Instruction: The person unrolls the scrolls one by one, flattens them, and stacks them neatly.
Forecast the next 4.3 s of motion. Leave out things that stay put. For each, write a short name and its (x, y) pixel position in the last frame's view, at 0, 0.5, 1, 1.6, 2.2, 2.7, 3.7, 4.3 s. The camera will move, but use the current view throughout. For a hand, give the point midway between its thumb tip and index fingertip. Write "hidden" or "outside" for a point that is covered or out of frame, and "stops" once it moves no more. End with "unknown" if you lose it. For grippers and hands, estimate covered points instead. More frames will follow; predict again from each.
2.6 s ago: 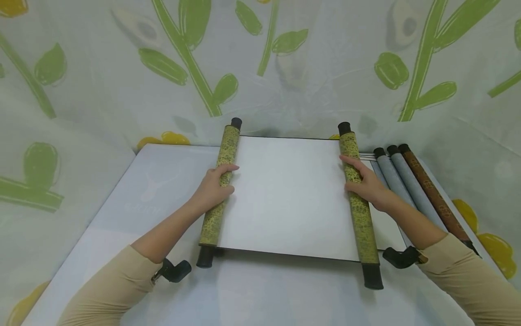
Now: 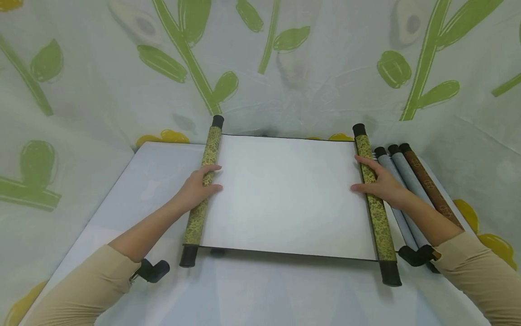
green-gold patterned scroll: (289, 193) (289, 193) (288, 194) (288, 192) (288, 192) (290, 192) (299, 191) (300, 192)
left hand: (217, 176) (213, 175) (211, 176) (204, 175) (204, 179) (198, 177) (214, 176) (217, 178)
right hand: (354, 171) (357, 169) (359, 173) (363, 171) (367, 173) (372, 171) (378, 169) (377, 174)

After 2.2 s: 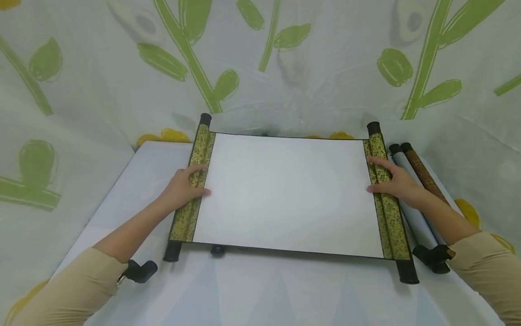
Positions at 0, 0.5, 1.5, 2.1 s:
green-gold patterned scroll: (289, 191) (290, 191) (300, 190) (301, 192)
left hand: (205, 178) (198, 176) (214, 175) (217, 177)
right hand: (368, 172) (373, 170) (379, 168) (378, 173)

